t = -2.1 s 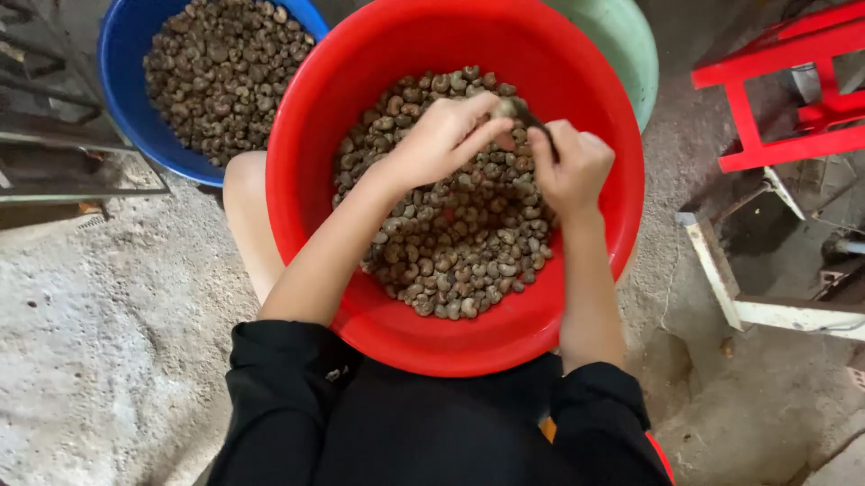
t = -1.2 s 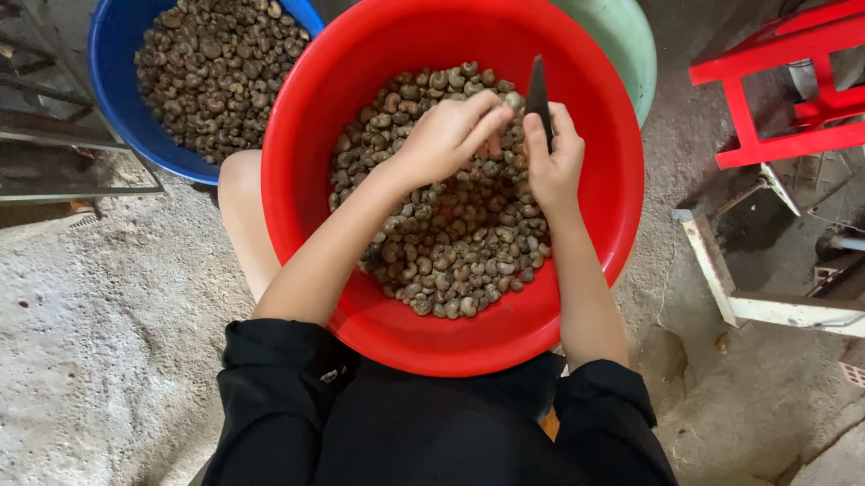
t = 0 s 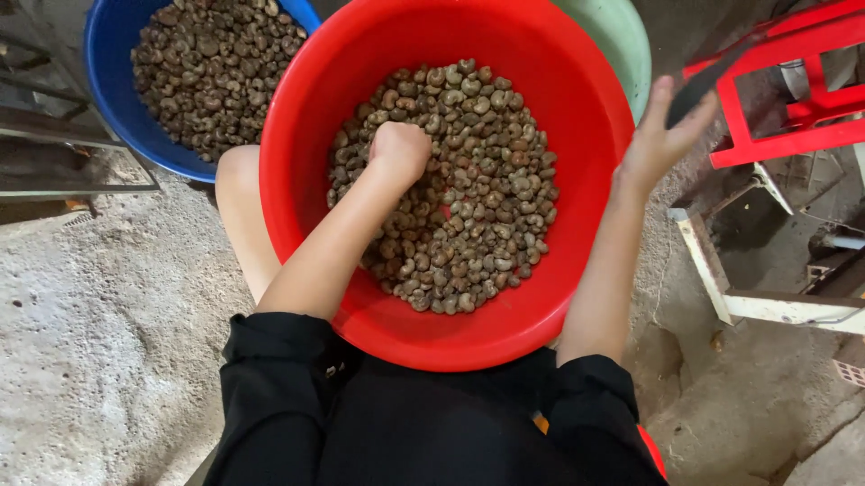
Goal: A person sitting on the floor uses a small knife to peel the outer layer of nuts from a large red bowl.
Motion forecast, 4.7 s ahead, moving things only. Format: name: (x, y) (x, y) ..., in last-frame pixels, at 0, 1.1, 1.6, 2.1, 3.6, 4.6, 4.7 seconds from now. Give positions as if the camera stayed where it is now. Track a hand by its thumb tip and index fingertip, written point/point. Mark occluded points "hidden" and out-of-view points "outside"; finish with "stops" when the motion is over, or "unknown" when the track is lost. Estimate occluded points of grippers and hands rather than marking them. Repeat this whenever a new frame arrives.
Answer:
small dark-bladed knife: (695, 89) (535, 99) (530, 101) (522, 109) (521, 112) (541, 111) (525, 118)
cashew nut in shell: hidden (505, 102) (495, 87) (490, 87) (488, 83) (501, 109) (501, 107)
left hand: (402, 158)/(396, 160) (498, 112)/(500, 119) (487, 106)/(495, 100) (482, 99)/(491, 105) (485, 99)/(483, 73) (501, 122)/(494, 111) (502, 125)/(493, 113)
right hand: (665, 82)/(700, 79) (539, 109)/(527, 113) (542, 113)/(545, 113) (534, 119)/(537, 119) (530, 116)/(532, 119) (547, 126)/(542, 128) (535, 133)/(535, 128)

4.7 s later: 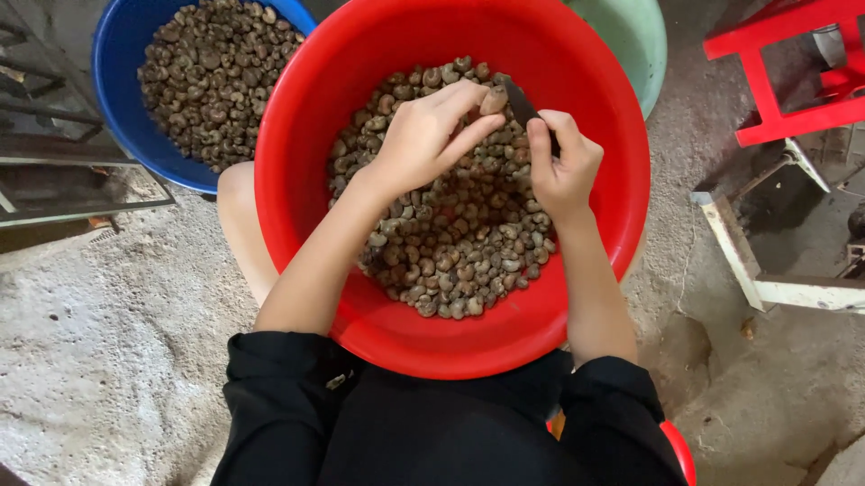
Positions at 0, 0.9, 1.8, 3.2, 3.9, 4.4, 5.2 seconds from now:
small dark-bladed knife: (523, 108) (587, 86) (565, 72) (524, 107) (525, 104) (509, 115) (533, 95)
cashew nut in shell: hidden hidden hidden (491, 114) (497, 120) (477, 97) (499, 118)
left hand: (495, 120)/(485, 108) (511, 141)/(484, 113) (501, 108)/(503, 98) (481, 126)/(483, 104) (487, 129)/(496, 141) (477, 114)/(479, 121) (490, 135)/(494, 101)
right hand: (535, 124)/(534, 118) (542, 111)/(550, 99) (560, 87)/(562, 87) (503, 112)/(509, 124) (508, 121)/(502, 111) (503, 124)/(513, 117) (518, 122)/(504, 109)

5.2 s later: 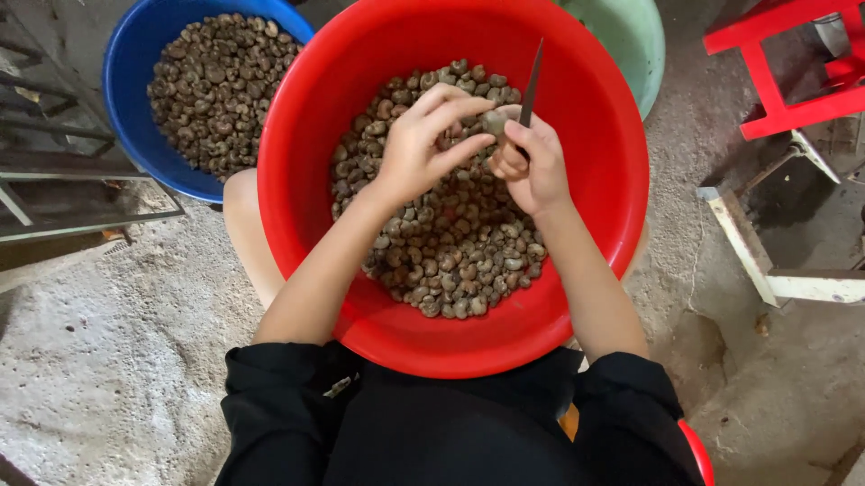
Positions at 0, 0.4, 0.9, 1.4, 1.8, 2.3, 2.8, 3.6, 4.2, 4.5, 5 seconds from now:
small dark-bladed knife: (528, 99) (515, 109) (507, 116) (501, 126) (505, 109) (511, 116) (692, 73) (522, 94) (496, 109) (495, 110) (504, 108)
cashew nut in shell: (495, 121) (489, 133) (476, 107) (468, 121) (468, 127) (484, 143) hidden hidden hidden hidden hidden
cashew nut in shell: hidden hidden hidden hidden hidden hidden hidden (485, 113) (467, 93) stops
left hand: (486, 139)/(488, 105) (496, 146)/(500, 117) (473, 122)/(472, 141) (467, 132)/(463, 147) (470, 135)/(458, 137) (485, 151)/(466, 151) (424, 137)/(422, 118) (485, 130)/(478, 106) (468, 106)/(470, 90) (461, 110)/(456, 81) (462, 111)/(458, 92)
right hand: (515, 125)/(500, 113) (511, 129)/(484, 136) (508, 126)/(501, 129) (503, 130)/(513, 130) (503, 122)/(513, 128) (489, 136)/(490, 130) (665, 65)/(679, 65) (503, 115)/(499, 112) (506, 123)/(508, 126) (512, 121)/(515, 123) (517, 113)/(525, 126)

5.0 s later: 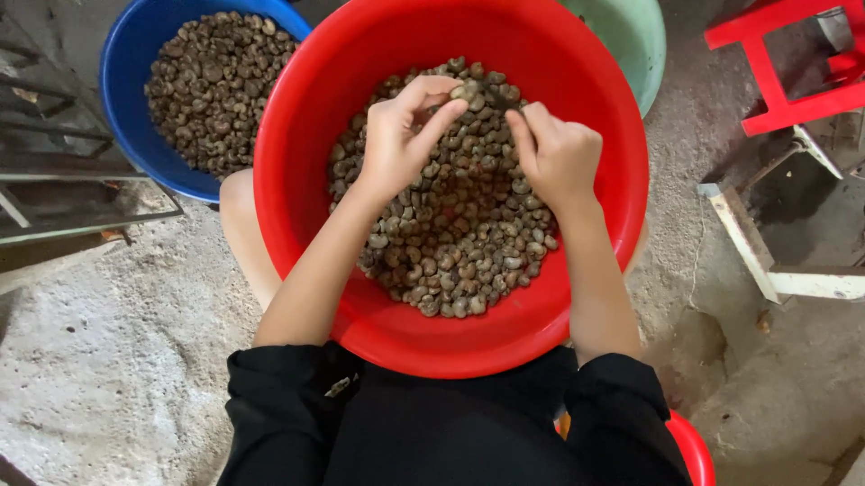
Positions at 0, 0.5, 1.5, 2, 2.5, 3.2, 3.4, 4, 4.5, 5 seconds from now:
small dark-bladed knife: (504, 104) (522, 90) (508, 94) (660, 50) (561, 54) (498, 104) (490, 103) (513, 101) (524, 99) (517, 106)
cashew nut in shell: (464, 92) (489, 127) (474, 109) hidden hidden hidden hidden hidden hidden hidden
cashew nut in shell: hidden hidden hidden hidden hidden (462, 88) (461, 92) (492, 126) (496, 124) (477, 108)
left hand: (461, 108)/(457, 89) (488, 132)/(486, 115) (473, 122)/(474, 104) (432, 143)/(431, 139) (464, 121)/(467, 117) (457, 104)/(464, 90) (457, 101)/(470, 97) (473, 127)/(491, 113) (494, 136)/(503, 105) (473, 118)/(483, 113)
right hand: (518, 110)/(526, 123) (504, 113)/(504, 112) (517, 108)/(515, 124) (622, 61)/(635, 51) (553, 75)/(550, 81) (508, 108)/(510, 113) (506, 112)/(512, 113) (505, 114)/(496, 122) (511, 118)/(501, 121) (509, 120)/(509, 128)

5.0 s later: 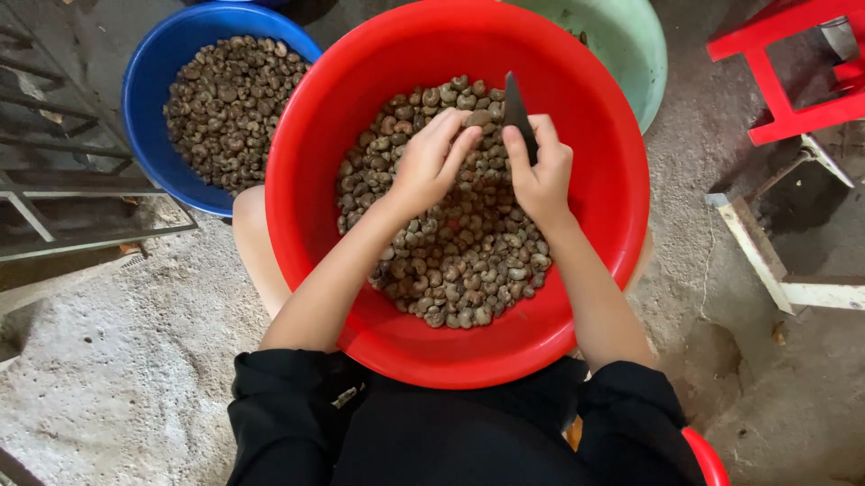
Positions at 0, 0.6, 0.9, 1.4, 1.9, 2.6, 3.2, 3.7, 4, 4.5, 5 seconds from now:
small dark-bladed knife: (516, 116) (494, 124) (515, 113) (654, 74) (546, 78) (488, 107) (485, 120) (498, 100) (497, 114) (500, 111) (507, 109)
cashew nut in shell: (477, 119) (474, 122) (490, 137) hidden hidden hidden hidden hidden hidden hidden hidden
cashew nut in shell: hidden hidden hidden hidden hidden (453, 98) (453, 105) (463, 116) (477, 134) (462, 114) (477, 120)
left hand: (473, 128)/(483, 123) (474, 130)/(473, 123) (485, 143)/(483, 134) (406, 155)/(402, 155) (438, 157)/(433, 141) (453, 115)/(446, 95) (451, 120)/(442, 98) (460, 133)/(457, 114) (480, 142)/(483, 119) (466, 127)/(455, 149) (475, 128)/(476, 133)
right hand: (509, 130)/(509, 137) (499, 133)/(506, 135) (487, 139)/(490, 126) (623, 69)/(663, 60) (548, 96)/(541, 95) (505, 120)/(509, 117) (499, 126)/(500, 123) (505, 119)/(500, 119) (498, 129)/(478, 136) (515, 126)/(497, 130) (515, 122)/(516, 132)

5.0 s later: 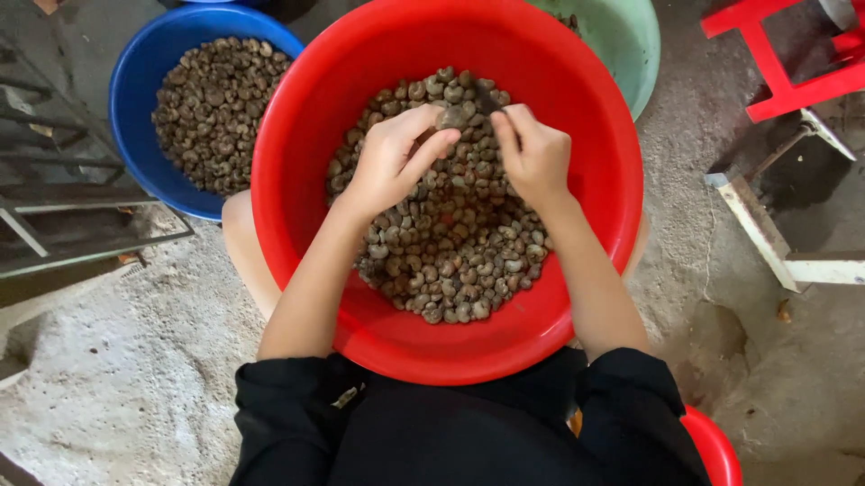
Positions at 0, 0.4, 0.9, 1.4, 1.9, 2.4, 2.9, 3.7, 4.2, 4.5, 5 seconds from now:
small dark-bladed knife: (488, 103) (483, 120) (502, 112) (467, 134) (494, 109) (482, 121) (481, 124) (678, 60) (659, 63) (613, 66) (567, 64)
cashew nut in shell: (454, 117) (462, 146) (464, 133) (442, 127) (474, 139) (456, 129) (471, 147) hidden hidden hidden hidden
left hand: (453, 126)/(455, 130) (467, 154)/(452, 141) (458, 140)/(467, 150) (446, 133)/(439, 139) (466, 149)/(464, 141) (456, 138)/(462, 135) (467, 157)/(459, 135) (481, 291)/(487, 294) (425, 133)/(418, 121) (454, 181)/(462, 144) (508, 133)/(510, 120)
right hand: (496, 116)/(499, 126) (473, 139)/(475, 136) (480, 132)/(476, 118) (470, 143)/(492, 156) (486, 131)/(471, 138) (485, 134)/(491, 138) (459, 152)/(474, 139) (654, 53)/(667, 52) (637, 52)/(647, 58) (591, 61)/(604, 52) (556, 77)/(571, 75)

